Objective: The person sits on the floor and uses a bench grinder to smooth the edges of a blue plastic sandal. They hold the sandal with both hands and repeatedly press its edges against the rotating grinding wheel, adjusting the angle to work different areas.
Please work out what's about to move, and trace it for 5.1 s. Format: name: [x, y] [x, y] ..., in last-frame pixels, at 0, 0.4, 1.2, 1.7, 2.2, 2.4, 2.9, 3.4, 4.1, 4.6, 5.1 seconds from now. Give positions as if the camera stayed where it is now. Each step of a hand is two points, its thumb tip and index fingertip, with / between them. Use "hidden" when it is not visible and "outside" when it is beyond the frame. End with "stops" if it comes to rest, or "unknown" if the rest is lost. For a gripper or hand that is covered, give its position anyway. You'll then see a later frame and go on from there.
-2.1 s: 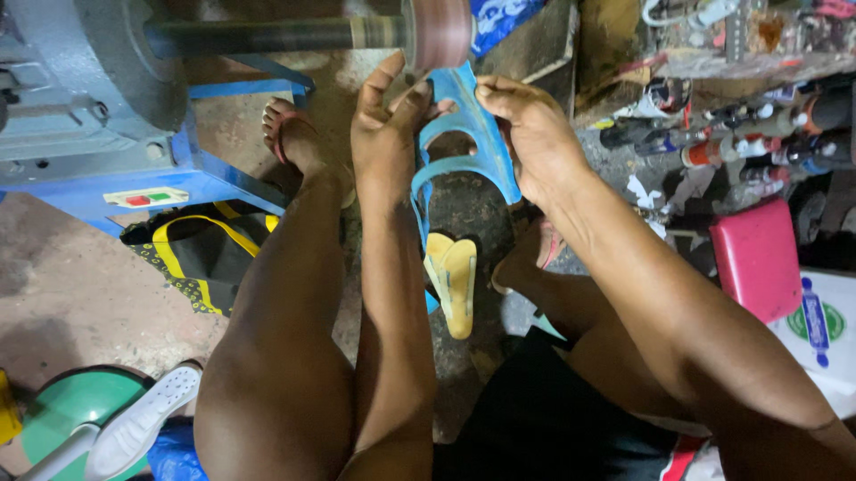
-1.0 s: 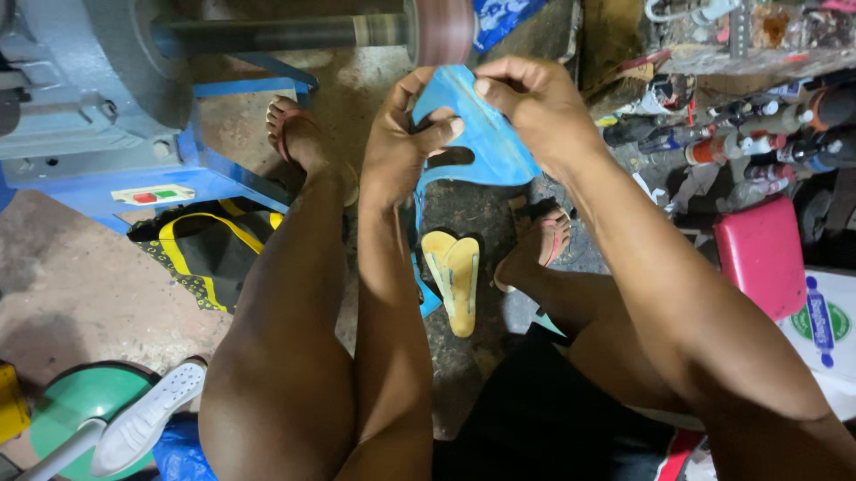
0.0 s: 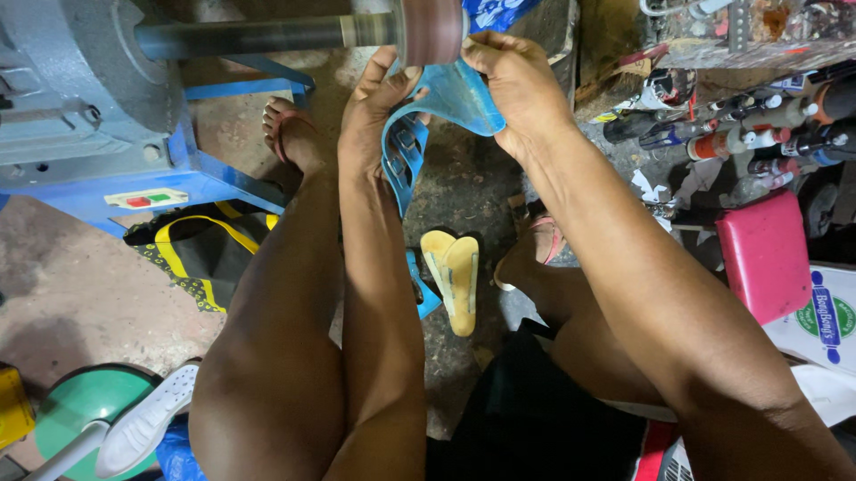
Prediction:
blue plastic sandal upper: [444, 104] [446, 111] [454, 115] [460, 129] [462, 127] [469, 137] [466, 141] [451, 112] [454, 116] [467, 128] [468, 123]
left hand: [409, 70]/[397, 49] [417, 74]/[419, 55] [421, 80]/[422, 64] [432, 97]/[426, 70] [434, 100]/[407, 54] [441, 116]/[417, 65] [444, 105]/[441, 86] [406, 64]/[419, 57] [412, 70]/[419, 53] [428, 79]/[438, 70] [437, 91]/[441, 72]
right hand: [466, 45]/[460, 43] [468, 53]/[460, 53] [473, 56]/[468, 56] [479, 72]/[472, 74] [481, 71]/[474, 71] [488, 83]/[480, 86] [481, 100]/[479, 106] [468, 54]/[458, 62] [467, 55]/[456, 59] [478, 71]/[468, 75] [489, 82]/[475, 84]

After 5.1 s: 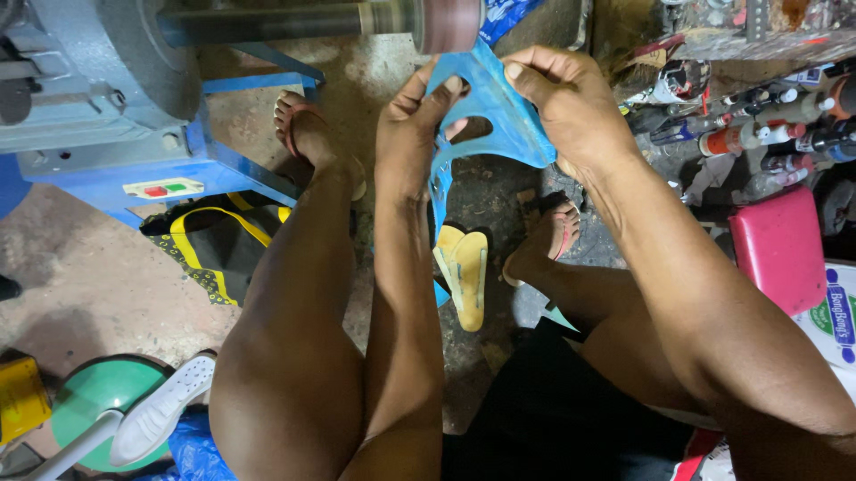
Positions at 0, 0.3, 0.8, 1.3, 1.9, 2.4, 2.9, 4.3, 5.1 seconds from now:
blue plastic sandal upper: [484, 112] [481, 110] [482, 113] [490, 125] [455, 125] [486, 129] [456, 87] [456, 106] [453, 106]
left hand: [454, 80]/[458, 62] [455, 75]/[459, 57] [466, 100]/[455, 80] [460, 107]/[457, 97] [400, 81]/[409, 70] [444, 109]/[445, 97] [440, 94]/[446, 71] [404, 57]/[399, 32] [406, 58]/[384, 23]
right hand: [507, 70]/[492, 73] [509, 68]/[494, 70] [504, 86]/[498, 83] [527, 93]/[521, 74] [485, 80]/[479, 82] [490, 90]/[486, 96] [484, 100]/[492, 67] [458, 74]/[440, 56] [460, 74]/[440, 58]

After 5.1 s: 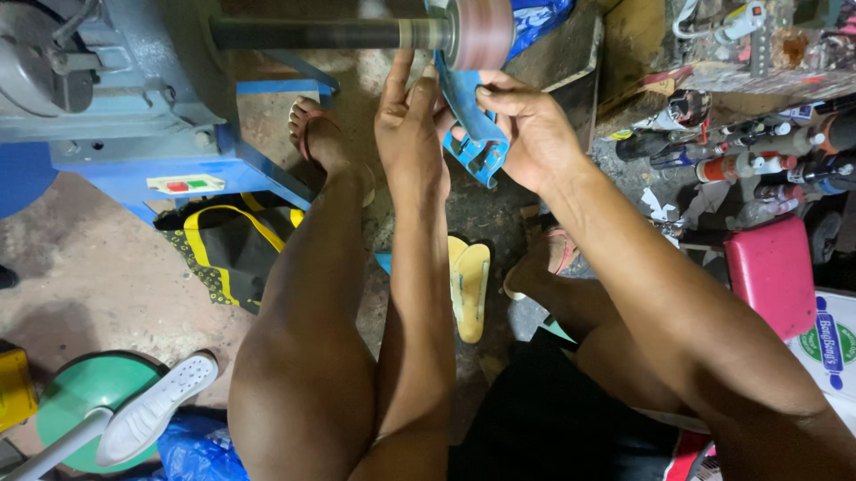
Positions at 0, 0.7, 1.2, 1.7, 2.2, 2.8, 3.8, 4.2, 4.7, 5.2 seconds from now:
blue plastic sandal upper: [473, 123] [469, 127] [471, 123] [475, 130] [477, 131] [478, 134] [466, 107] [468, 107] [470, 111] [468, 116]
left hand: [433, 75]/[412, 42] [425, 83]/[413, 52] [432, 75]/[417, 41] [433, 91]/[415, 55] [437, 89]/[414, 50] [444, 104]/[412, 52] [425, 61]/[411, 33] [430, 61]/[414, 33] [433, 81]/[410, 45] [430, 93]/[414, 60]
right hand: [483, 93]/[464, 77] [480, 103]/[458, 83] [485, 94]/[461, 80] [488, 109]/[464, 83] [493, 113]/[472, 91] [495, 123]/[473, 97] [487, 64]/[472, 63] [491, 62]/[478, 63] [494, 77]/[477, 63] [484, 99]/[461, 77]

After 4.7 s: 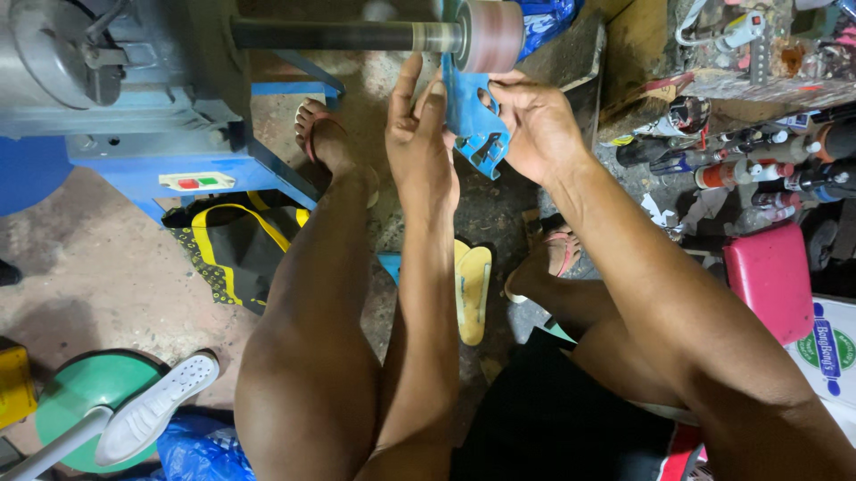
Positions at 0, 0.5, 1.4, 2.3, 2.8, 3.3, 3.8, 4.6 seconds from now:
blue plastic sandal upper: [473, 118] [472, 123] [470, 116] [530, 181] [552, 180] [558, 172] [541, 170] [496, 119]
left hand: [438, 89]/[417, 53] [435, 100]/[420, 67] [433, 89]/[424, 51] [505, 153]/[502, 137] [521, 173]/[527, 138] [509, 166]/[517, 105] [505, 149]/[492, 108] [458, 119]/[421, 95]
right hand: [497, 85]/[481, 72] [487, 107]/[466, 85] [489, 94]/[474, 78] [563, 154]/[567, 151] [584, 145]/[585, 136] [611, 139]/[609, 116] [594, 144]/[599, 134] [518, 93]/[506, 85]

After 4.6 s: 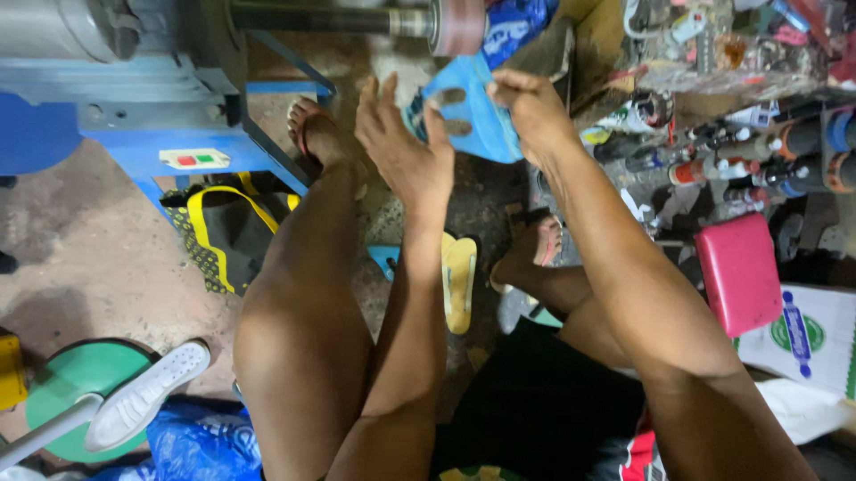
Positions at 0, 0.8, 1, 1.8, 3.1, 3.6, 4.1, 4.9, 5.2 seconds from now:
blue plastic sandal upper: [471, 112] [467, 142] [458, 108] [474, 103] [440, 144] [420, 124] [427, 122] [434, 126] [421, 100]
left hand: [432, 107]/[397, 85] [424, 115]/[426, 110] [421, 105]/[425, 101] [419, 71]/[444, 71] [385, 102]/[396, 114] [351, 100]/[366, 111] [365, 85]/[380, 93] [375, 72]/[393, 89] [389, 86]/[367, 89]
right hand: [489, 88]/[479, 82] [495, 94]/[510, 79] [487, 95]/[481, 100] [506, 42]/[490, 63] [470, 77]/[456, 87] [427, 80]/[429, 77] [446, 73]/[449, 68] [457, 74]/[456, 68] [459, 81]/[458, 78]

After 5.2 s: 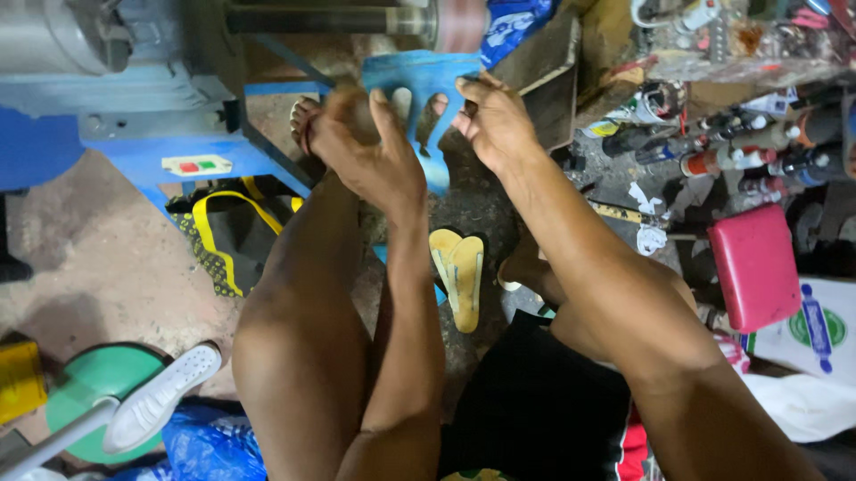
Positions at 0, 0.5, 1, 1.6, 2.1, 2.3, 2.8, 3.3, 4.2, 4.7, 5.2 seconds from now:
blue plastic sandal upper: [421, 100] [427, 99] [412, 81] [423, 79] [431, 82] [429, 76] [438, 84] [464, 84] [459, 104] [453, 114] [460, 116]
left hand: [386, 89]/[366, 93] [405, 85]/[417, 94] [380, 65]/[395, 71] [397, 66]/[415, 78] [406, 67]/[424, 73] [404, 63]/[424, 61] [409, 70]/[431, 69] [438, 64]/[456, 66] [416, 86]/[410, 74] [405, 65]/[425, 75] [420, 56]/[442, 62]
right hand: [460, 80]/[459, 76] [454, 81]/[450, 73] [431, 65]/[435, 66] [450, 66]/[452, 66] [464, 71]/[461, 70] [465, 67]/[467, 71] [464, 70]/[462, 71] [489, 69]/[485, 68] [490, 65]/[491, 68] [487, 62]/[468, 78] [509, 61]/[476, 70]

